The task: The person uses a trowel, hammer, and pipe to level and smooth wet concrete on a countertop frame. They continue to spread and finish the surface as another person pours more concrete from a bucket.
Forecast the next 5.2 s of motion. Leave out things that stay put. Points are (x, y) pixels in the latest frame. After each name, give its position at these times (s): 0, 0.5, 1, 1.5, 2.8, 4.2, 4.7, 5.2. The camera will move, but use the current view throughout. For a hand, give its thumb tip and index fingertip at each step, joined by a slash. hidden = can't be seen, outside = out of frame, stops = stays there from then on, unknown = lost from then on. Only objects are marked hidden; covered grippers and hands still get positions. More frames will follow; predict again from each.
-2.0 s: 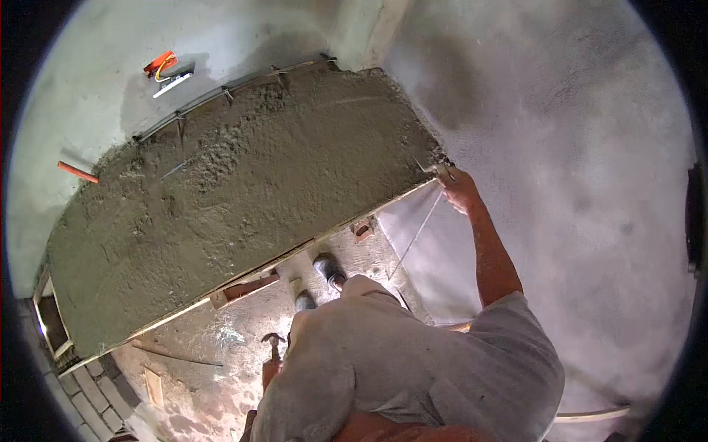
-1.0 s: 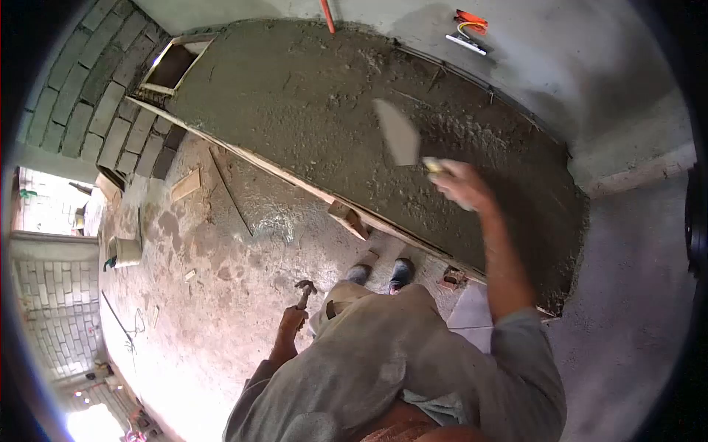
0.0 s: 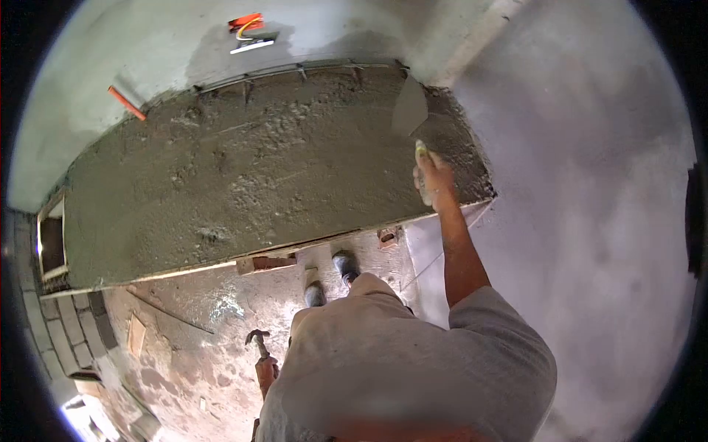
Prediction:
pointed steel trowel: (413, 118) (256, 221) (204, 242) (162, 276) (232, 370) (463, 193) (462, 179) (464, 237)
claw hammer with pipe handle: (263, 351) (232, 297) (237, 256) (282, 152) (284, 137) (260, 319) (314, 374) (305, 352)
left hand: (274, 357)/(274, 356) (250, 299)/(245, 268) (237, 244)/(235, 229) (203, 295)/(203, 292) (251, 368)/(251, 366) (285, 314)/(276, 300) (321, 383)/(316, 385) (315, 358)/(303, 359)
right hand: (419, 150)/(415, 160) (290, 238)/(288, 213) (287, 304)/(290, 281) (290, 180)/(298, 181) (287, 143)/(295, 155) (455, 222)/(459, 217) (460, 213)/(467, 199) (455, 275)/(458, 280)

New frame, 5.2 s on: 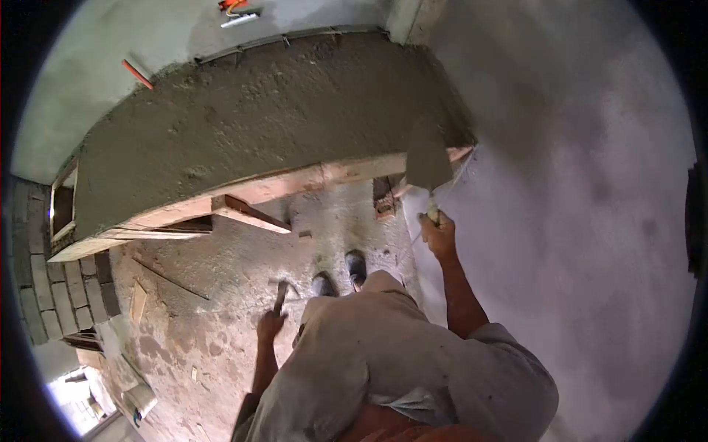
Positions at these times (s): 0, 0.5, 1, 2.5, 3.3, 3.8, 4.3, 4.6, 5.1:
pointed steel trowel: (429, 171) (512, 239) (496, 223) (458, 200) (441, 205) (417, 206) (355, 204) (195, 196) (224, 148)
claw hammer with pipe handle: (278, 306) (387, 192) (406, 189) (311, 210) (247, 219) (241, 254) (266, 376) (275, 390) (276, 388)
left hand: (286, 313)/(275, 314) (395, 192)/(385, 182) (413, 191)/(398, 185) (328, 207)/(315, 199) (261, 219)/(250, 212) (252, 252)/(243, 246) (272, 370)/(270, 366) (283, 388)/(281, 385) (281, 381)/(281, 383)
right hand: (421, 215)/(425, 221) (484, 271)/(483, 275) (476, 263)/(478, 268) (450, 245)/(453, 250) (437, 250)/(442, 254) (419, 251)/(424, 257) (369, 244)/(374, 248) (224, 203)/(230, 187) (253, 143)/(263, 138)

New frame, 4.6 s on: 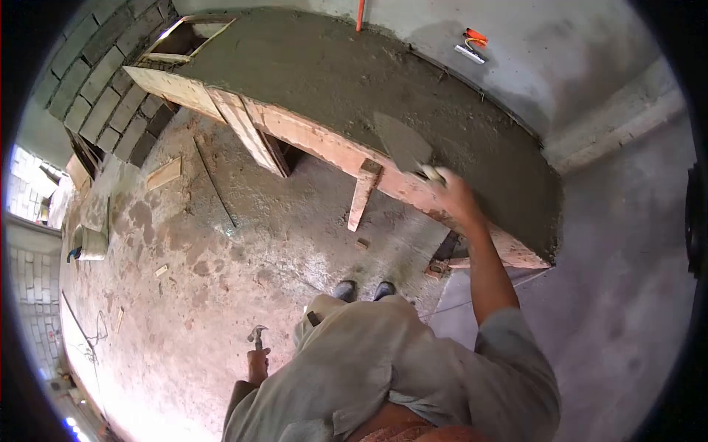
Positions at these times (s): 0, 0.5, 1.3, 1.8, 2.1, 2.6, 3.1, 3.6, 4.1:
pointed steel trowel: (408, 150) (422, 137) (495, 137) (490, 133) (488, 134) (490, 148) (481, 152) (482, 146) (451, 146)
claw hammer with pipe handle: (259, 346) (271, 346) (282, 278) (285, 288) (287, 294) (289, 305) (292, 309) (293, 311) (299, 306)
left hand: (270, 349)/(267, 345) (283, 343)/(279, 344) (292, 286)/(284, 290) unknown
right hand: (434, 177)/(437, 170) (449, 154)/(452, 156) (509, 156)/(509, 160) (507, 160)/(509, 161) (505, 156)/(507, 157) (511, 160)/(510, 165) (501, 167)/(503, 171) (498, 154)/(496, 162) (474, 162)/(474, 162)

